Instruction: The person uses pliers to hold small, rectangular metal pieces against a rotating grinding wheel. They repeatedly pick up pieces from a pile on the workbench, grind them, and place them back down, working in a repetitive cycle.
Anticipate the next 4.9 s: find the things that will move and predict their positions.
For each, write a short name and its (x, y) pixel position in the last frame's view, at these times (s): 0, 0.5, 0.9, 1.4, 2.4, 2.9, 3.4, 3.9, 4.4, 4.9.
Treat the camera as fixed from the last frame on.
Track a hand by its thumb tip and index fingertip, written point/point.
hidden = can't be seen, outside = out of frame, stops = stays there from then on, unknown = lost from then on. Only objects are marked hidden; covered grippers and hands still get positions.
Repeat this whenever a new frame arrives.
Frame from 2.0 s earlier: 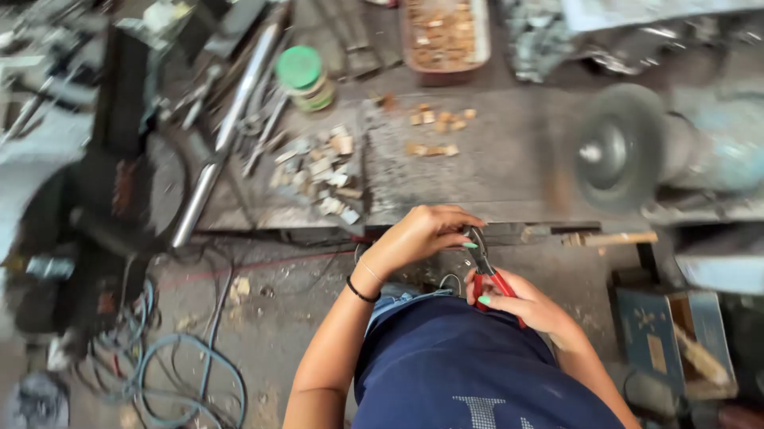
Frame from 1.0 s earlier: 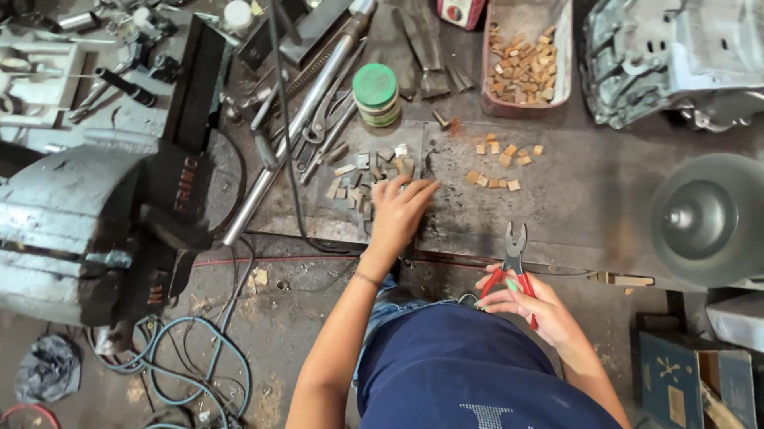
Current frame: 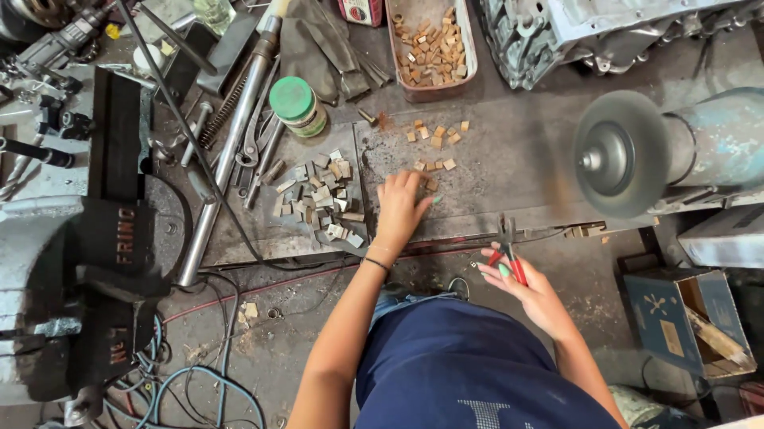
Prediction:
red-handled pliers: (507, 250) (546, 280) (586, 295) (581, 285) (578, 316) (588, 310) (634, 286) (627, 259) (620, 257) (615, 254)
small rusty metal piece: (431, 185) (426, 187) (513, 214) (613, 255) (595, 292) (615, 347) (641, 254) (632, 228) (624, 226) (619, 224)
left hand: (434, 202)/(425, 182) (428, 179)/(425, 175) (507, 222)/(514, 201) (600, 263)/(619, 246) (605, 330)/(655, 280) (658, 367)/(672, 349) (687, 329)/(691, 298) (680, 265)/(680, 279) (662, 263)/(659, 278) (640, 264)/(636, 277)
right hand: (502, 271)/(493, 247) (542, 301)/(533, 271) (585, 323)/(566, 287) (582, 316)/(566, 282) (564, 321)/(568, 312) (559, 331)/(582, 296) (606, 295)/(639, 289) (593, 283)/(644, 275) (588, 282)/(636, 273) (590, 280)/(635, 269)

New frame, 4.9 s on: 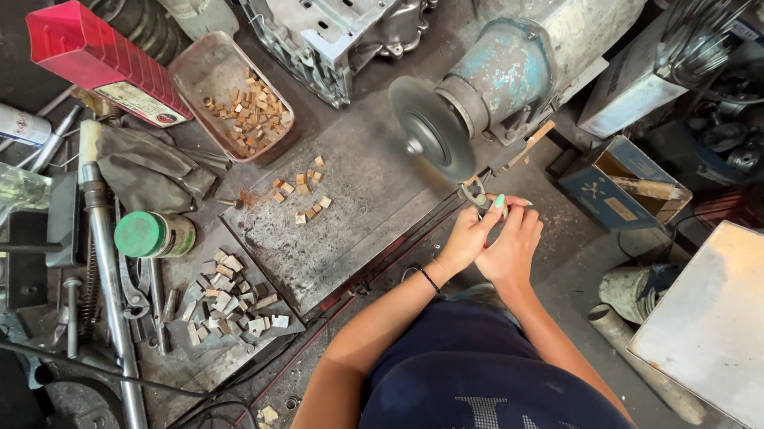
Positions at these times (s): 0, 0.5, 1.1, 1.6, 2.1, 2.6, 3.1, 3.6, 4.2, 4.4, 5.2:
red-handled pliers: (483, 206) (480, 210) (484, 219) (472, 221) (450, 216) (452, 215) (465, 224) (487, 198) (488, 196) (487, 195) (493, 191)
small rusty metal piece: (469, 181) (463, 188) (476, 201) (476, 183) (459, 184) (455, 185) (447, 194) (455, 183) (454, 185) (453, 184) (464, 183)
left hand: (501, 207)/(506, 217) (506, 196)/(513, 212) (503, 203)/(501, 223) (489, 236)/(466, 225) (467, 224)/(452, 234) (463, 219)/(458, 234) (496, 228)/(491, 212) (519, 191)/(532, 184) (510, 191)/(529, 182) (511, 188)/(531, 183) (521, 182)/(542, 183)
right hand: (483, 236)/(507, 208) (480, 236)/(501, 212) (467, 242)/(488, 214) (464, 261)/(446, 238) (445, 259)/(419, 238) (443, 256)/(420, 245) (457, 259)/(460, 233) (498, 234)/(528, 203) (501, 225)/(531, 195) stops

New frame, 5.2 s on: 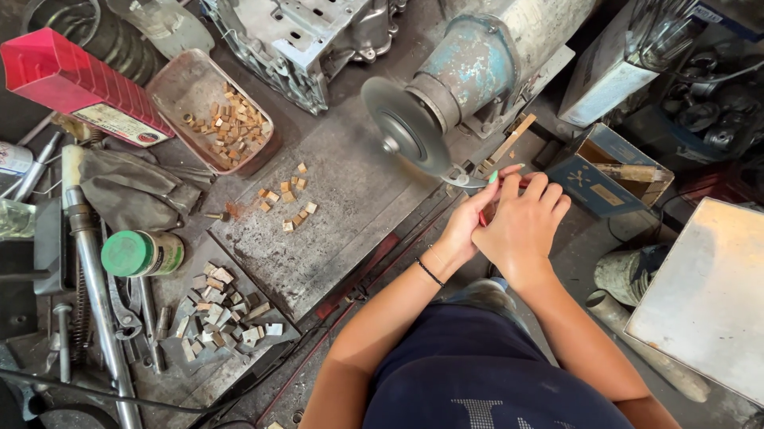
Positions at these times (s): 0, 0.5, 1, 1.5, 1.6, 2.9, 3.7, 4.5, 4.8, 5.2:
red-handled pliers: (474, 184) (500, 218) (471, 207) (461, 208) (473, 231) (502, 251) (483, 249) (481, 246) (473, 221) (469, 210)
small rusty metal piece: (445, 178) (493, 188) (462, 192) (451, 187) (459, 205) (462, 225) (460, 214) (457, 211) (455, 186) (452, 177)
left hand: (498, 171)/(519, 172) (529, 232)/(521, 193) (496, 193)/(497, 226) (487, 205)/(489, 220) (485, 238)/(490, 210) (456, 228)/(462, 216) (454, 216)/(459, 210) (464, 218)/(470, 203) (485, 209)/(497, 195) (485, 189)/(505, 202)
right hand: (486, 218)/(513, 184) (485, 230)/(495, 198) (462, 234)/(482, 199) (455, 244)/(476, 200) (467, 272)/(468, 226) (515, 277)/(510, 237) (487, 271)/(484, 245) (481, 277)/(484, 240) (467, 258)/(482, 232) (465, 249)/(483, 226)

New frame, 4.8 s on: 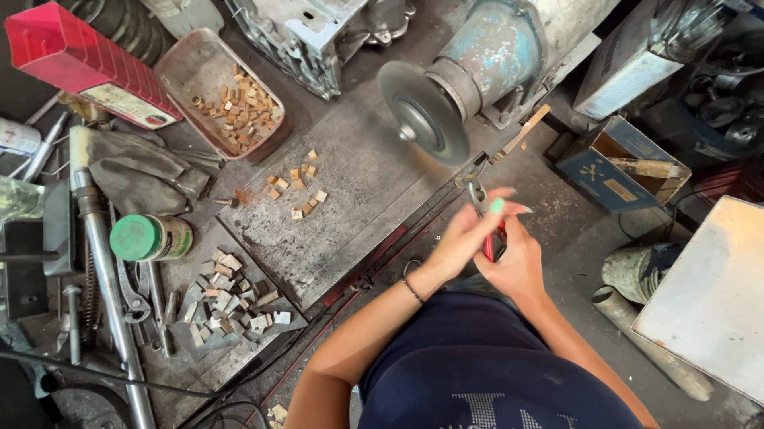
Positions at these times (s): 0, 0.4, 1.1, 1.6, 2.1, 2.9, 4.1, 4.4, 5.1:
red-handled pliers: (486, 217) (482, 205) (472, 207) (507, 240) (513, 263) (508, 268) (495, 237) (492, 200) (483, 196)
small rusty metal piece: (469, 180) (466, 171) (459, 181) (510, 201) (514, 219) (489, 244) (473, 198) (480, 172) (467, 171)
left hand: (501, 205)/(513, 191) (501, 185)/(520, 198) (490, 196)/(509, 210) (518, 235)/(522, 185) (519, 232)/(526, 209) (492, 241)/(508, 245) (494, 218)/(511, 199) (512, 192)/(529, 201) (506, 186)/(514, 214)
right hand: (478, 254)/(495, 228) (476, 244)/(495, 222) (467, 248)/(481, 225) (488, 272)/(477, 261) (491, 283)/(479, 283) (499, 278)/(498, 285) (493, 265)/(498, 242) (490, 224)/(504, 204) (490, 231)/(503, 216)

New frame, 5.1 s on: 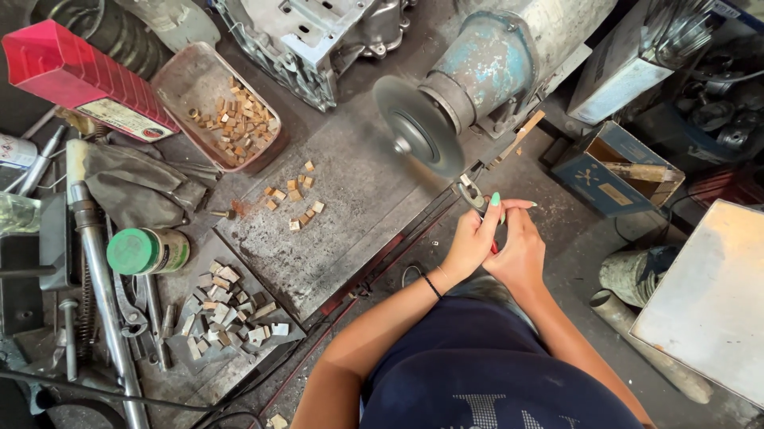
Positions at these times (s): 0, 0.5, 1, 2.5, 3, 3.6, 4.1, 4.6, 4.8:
red-handled pliers: (480, 205) (479, 209) (501, 235) (516, 265) (503, 277) (433, 287) (429, 289) (437, 284) (445, 284)
small rusty metal piece: (464, 180) (459, 183) (460, 228) (492, 260) (486, 262) (207, 304) hidden hidden hidden
left hand: (503, 196)/(511, 224) (504, 200)/(512, 227) (480, 237)/(480, 207) (499, 272)/(500, 245) (488, 272)/(491, 251) (217, 309)/(214, 306) (199, 299)/(203, 296) (271, 253)/(262, 236) (294, 231)/(280, 209)
right hand: (488, 238)/(501, 223) (484, 237)/(501, 223) (521, 243)/(545, 223) (500, 273)/(501, 224) (486, 284)/(489, 288) (424, 300)/(403, 281) (422, 304)/(401, 284) (429, 298)/(414, 289) (436, 297)/(418, 283)

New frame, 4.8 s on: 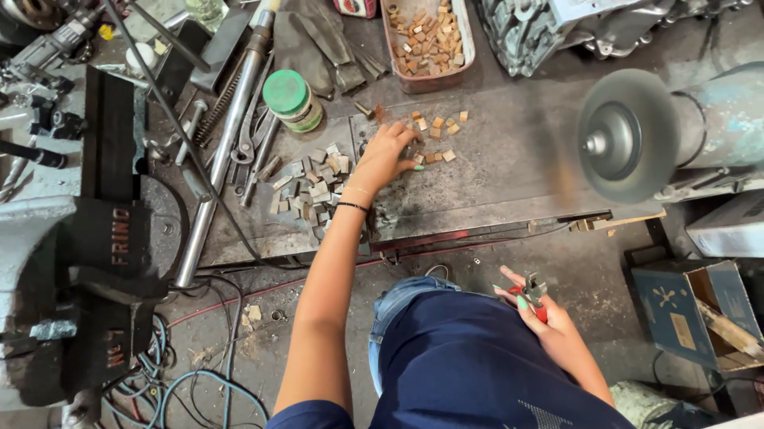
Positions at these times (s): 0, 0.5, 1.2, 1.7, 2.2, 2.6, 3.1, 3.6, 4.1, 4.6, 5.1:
red-handled pliers: (532, 296) (536, 295) (530, 282) (569, 275) (646, 307) (646, 332) (653, 329) (664, 334) (643, 345) (642, 351) (648, 352)
small rusty metal piece: (418, 158) (383, 110) (496, 190) (555, 186) (699, 275) (711, 312) (731, 324) (715, 259) (696, 324) (699, 335) (685, 331)
left hand: (414, 166)/(418, 139) (394, 118)/(391, 88) (491, 193)/(511, 175) (545, 197)/(556, 173) (711, 305)/(734, 262) (716, 327)/(718, 315) (705, 316)/(736, 313) (686, 273)/(705, 257) (703, 356)/(720, 311) (695, 361)/(715, 329) (687, 353)/(704, 324)
right hand: (517, 301)/(504, 279) (522, 300)/(510, 283) (517, 288)/(506, 266) (559, 286)/(563, 258) (627, 310)/(613, 289) (628, 329)/(631, 305) (631, 343)/(640, 299) (641, 355)/(642, 306) (621, 365)/(623, 322) (619, 367)/(628, 342) (627, 367)/(625, 331)

